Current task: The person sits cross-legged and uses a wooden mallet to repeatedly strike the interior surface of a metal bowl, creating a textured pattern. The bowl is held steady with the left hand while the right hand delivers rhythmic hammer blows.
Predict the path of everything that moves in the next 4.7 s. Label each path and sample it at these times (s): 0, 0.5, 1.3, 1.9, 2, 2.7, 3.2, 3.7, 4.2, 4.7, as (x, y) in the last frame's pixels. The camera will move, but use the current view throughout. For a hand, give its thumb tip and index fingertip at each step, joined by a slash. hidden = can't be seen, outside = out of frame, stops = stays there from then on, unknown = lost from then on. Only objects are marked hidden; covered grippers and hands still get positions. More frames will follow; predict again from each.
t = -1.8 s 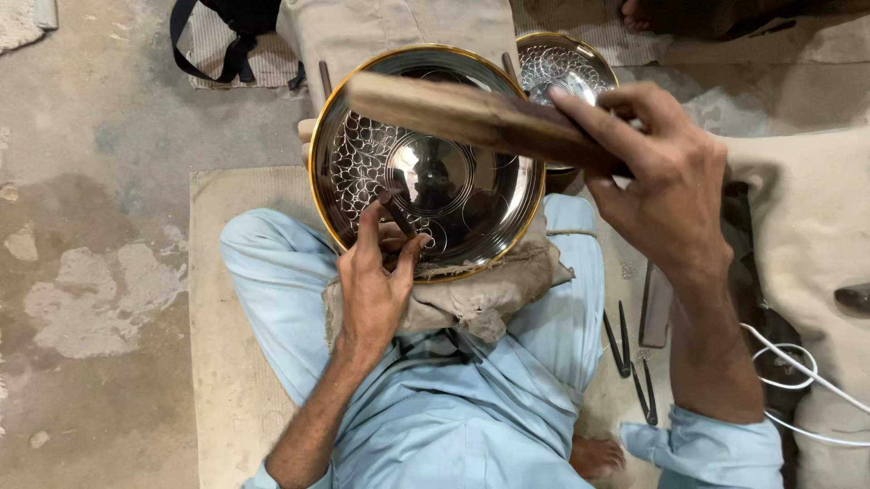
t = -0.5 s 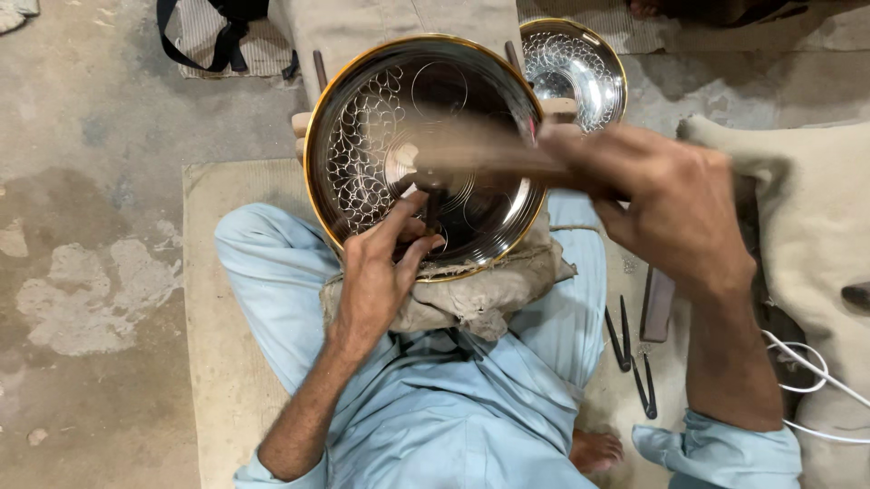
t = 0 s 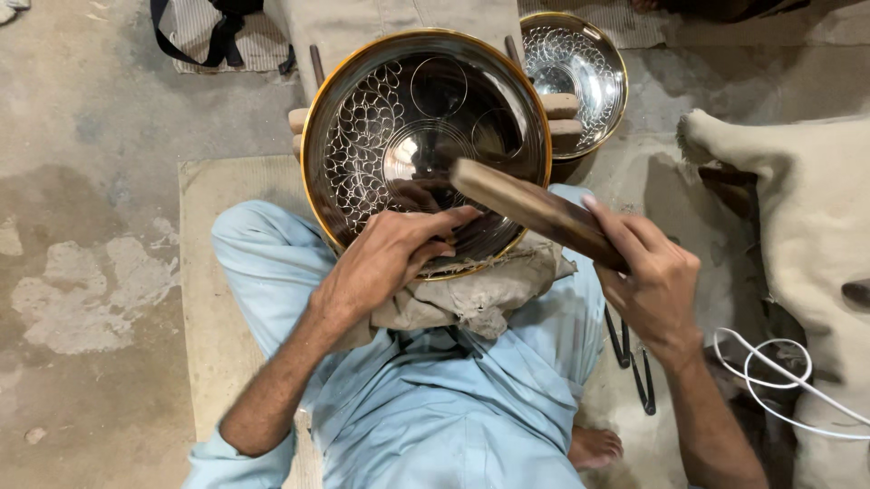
wooden mallet stick: (564, 224) (567, 271) (616, 322) (616, 255) (600, 233) (573, 216) (536, 183) (510, 167) (458, 104) (501, 150)
small dark metal chisel: (450, 234) (466, 248) (479, 260) (464, 223) (467, 225) (461, 225) (445, 215) (427, 204) (399, 214) (403, 213)
left hand: (447, 248)/(476, 203) (449, 253)/(491, 227) (444, 251)/(487, 239) (450, 241)/(478, 193) (453, 242)/(489, 201) (424, 243)/(483, 203) (441, 235)/(457, 189) (429, 231)/(421, 188) (423, 230)/(383, 186) (428, 228)/(391, 187)
right hand: (594, 248)/(605, 196) (590, 298)/(601, 267) (580, 322)/(593, 300) (561, 301)/(576, 292) (577, 290)/(599, 273) (595, 256)/(612, 226) (588, 220)/(590, 181) (568, 193)/(553, 147) (548, 138)/(522, 65) (522, 139)/(474, 96)

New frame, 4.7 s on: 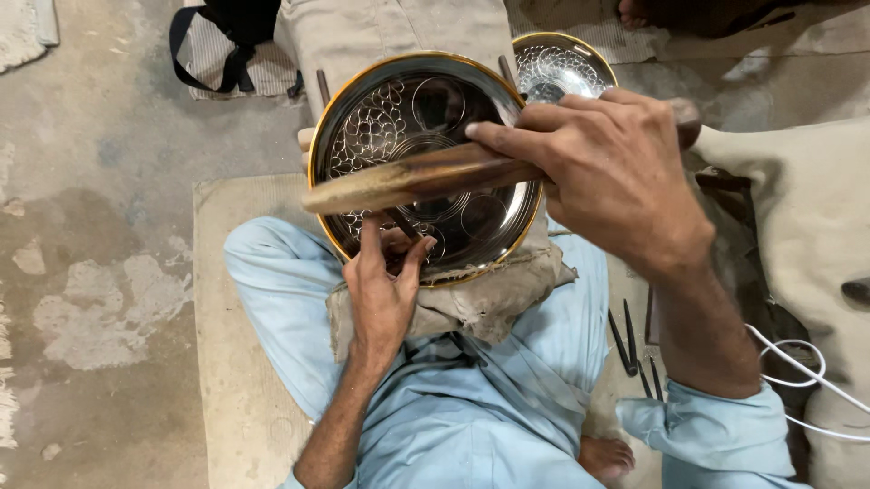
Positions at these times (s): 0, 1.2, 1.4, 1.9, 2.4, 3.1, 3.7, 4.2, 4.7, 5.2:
wooden mallet stick: (496, 163) (524, 141) (541, 152) (534, 198) (549, 221) (593, 271) (584, 226) (572, 236) (550, 195) (533, 161)
small dark metal chisel: (404, 225) (438, 220) (445, 220) (449, 226) (452, 236) (467, 250) (463, 227) (468, 241) (444, 224) (418, 214)
left hand: (428, 240)/(391, 201) (435, 249)/(431, 203) (437, 248)/(437, 203) (442, 252)/(446, 204) (445, 259)/(465, 212) (446, 269)/(483, 228) (446, 248)/(474, 200) (449, 256)/(488, 216) (439, 244)/(447, 195) (425, 239)/(411, 196)
right hand: (516, 152)/(468, 113) (571, 190)/(565, 141) (597, 206)/(596, 150) (597, 223)/(587, 181) (591, 250)/(593, 220) (582, 280)/(586, 259) (583, 275)/(607, 229) (597, 268)/(613, 223) (605, 224)/(600, 174) (582, 181)/(537, 124)

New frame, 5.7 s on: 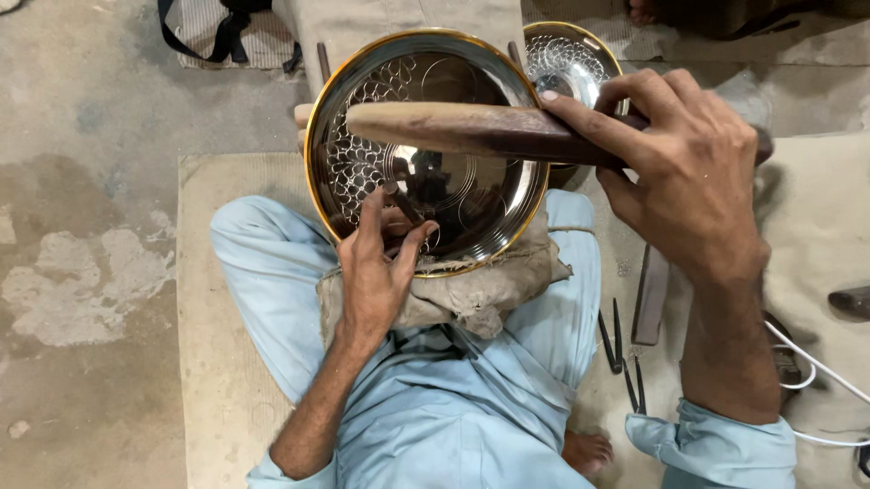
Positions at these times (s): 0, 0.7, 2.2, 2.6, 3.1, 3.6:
wooden mallet stick: (544, 134) (524, 131) (577, 222) (636, 242) (592, 239) (657, 246)
small dark metal chisel: (406, 206) (411, 204) (463, 218) (486, 238) (478, 229) (482, 232)
left hand: (425, 226)/(399, 185) (433, 229)/(403, 182) (456, 244)/(480, 192) (451, 242)/(500, 214) (457, 242)/(501, 208) (445, 230)/(504, 213)
right hand: (602, 159)/(556, 104) (584, 143)/(542, 88) (610, 253)/(599, 196) (593, 258)/(610, 229) (612, 273)/(616, 244) (589, 261)/(604, 246)

